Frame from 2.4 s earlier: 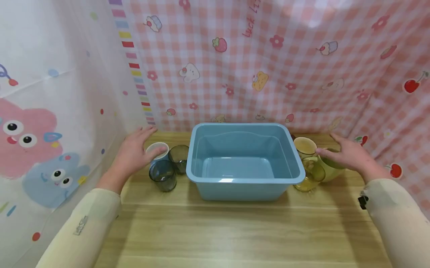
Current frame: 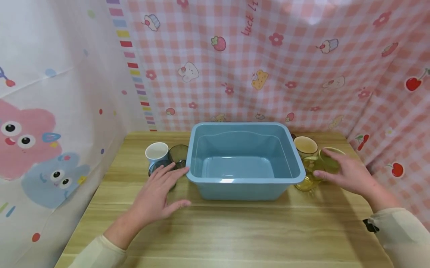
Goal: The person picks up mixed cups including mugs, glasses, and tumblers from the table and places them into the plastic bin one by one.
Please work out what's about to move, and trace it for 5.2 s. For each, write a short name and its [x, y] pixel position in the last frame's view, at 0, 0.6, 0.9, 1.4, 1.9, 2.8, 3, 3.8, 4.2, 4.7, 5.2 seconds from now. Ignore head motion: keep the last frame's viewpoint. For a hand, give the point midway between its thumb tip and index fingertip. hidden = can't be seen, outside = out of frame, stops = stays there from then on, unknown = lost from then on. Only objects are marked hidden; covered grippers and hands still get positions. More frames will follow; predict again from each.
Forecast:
yellow transparent glass: [309, 175] [309, 175] [309, 175] [310, 174] [310, 174] [311, 175] [319, 170] [317, 124] [272, 127] [239, 145] [227, 153]
right hand: [312, 160] [309, 163] [306, 164] [303, 165] [303, 168] [306, 169] [313, 164] [315, 115] [268, 117] [233, 137] [220, 146]

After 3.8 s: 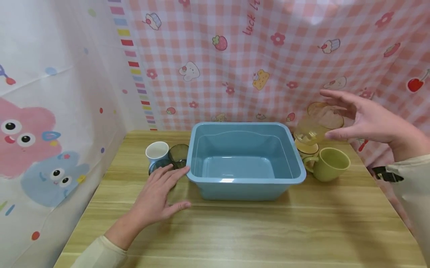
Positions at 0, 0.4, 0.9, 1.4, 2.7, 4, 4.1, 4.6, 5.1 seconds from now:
yellow transparent glass: [318, 124] [273, 127] [239, 145] [227, 153] [212, 169] [211, 171] stops
right hand: [316, 115] [269, 118] [234, 136] [221, 146] [208, 165] [208, 168] stops

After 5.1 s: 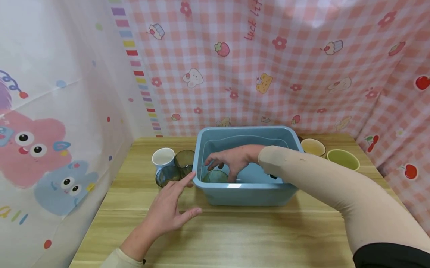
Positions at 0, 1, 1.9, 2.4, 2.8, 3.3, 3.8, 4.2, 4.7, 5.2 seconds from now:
green ceramic mug: [342, 162] [342, 162] [342, 162] [342, 162] [342, 166] [341, 166] [339, 169] [342, 174] stops
right hand: [214, 173] [255, 124] [327, 141] [309, 162] [306, 161] [308, 164] [313, 175] [330, 182] [353, 179] [345, 168]

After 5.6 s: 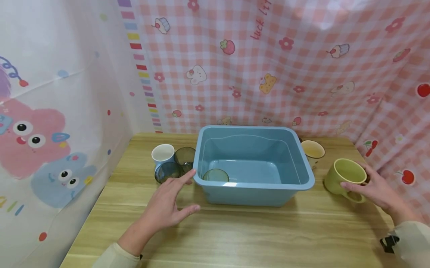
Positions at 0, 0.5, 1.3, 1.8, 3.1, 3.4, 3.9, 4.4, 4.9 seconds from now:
green ceramic mug: [345, 177] [345, 177] [363, 138] [337, 117] [232, 136] [227, 142] [223, 145] [217, 150] [219, 153]
right hand: [340, 172] [339, 172] [356, 131] [331, 112] [230, 132] [225, 139] [222, 142] [216, 147] [220, 151]

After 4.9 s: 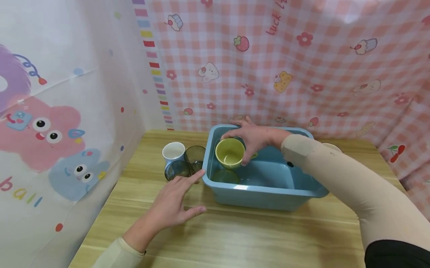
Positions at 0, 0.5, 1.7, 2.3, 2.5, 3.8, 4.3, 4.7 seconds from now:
right hand: [230, 151] [228, 153] [229, 153] [231, 150] [234, 148] [328, 133] [329, 151] [327, 152]

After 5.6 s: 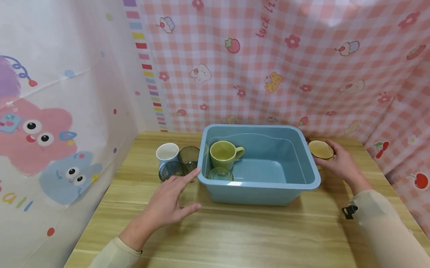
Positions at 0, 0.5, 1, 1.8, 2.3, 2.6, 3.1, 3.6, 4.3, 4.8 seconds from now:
cream patterned mug with brown handle: [320, 154] [320, 154] [320, 154] [326, 151] [335, 125] [325, 115] [296, 108] [264, 122] [256, 149] [254, 154]
right hand: [314, 148] [312, 149] [311, 149] [317, 146] [329, 119] [320, 110] [292, 103] [263, 117] [253, 147] [252, 153]

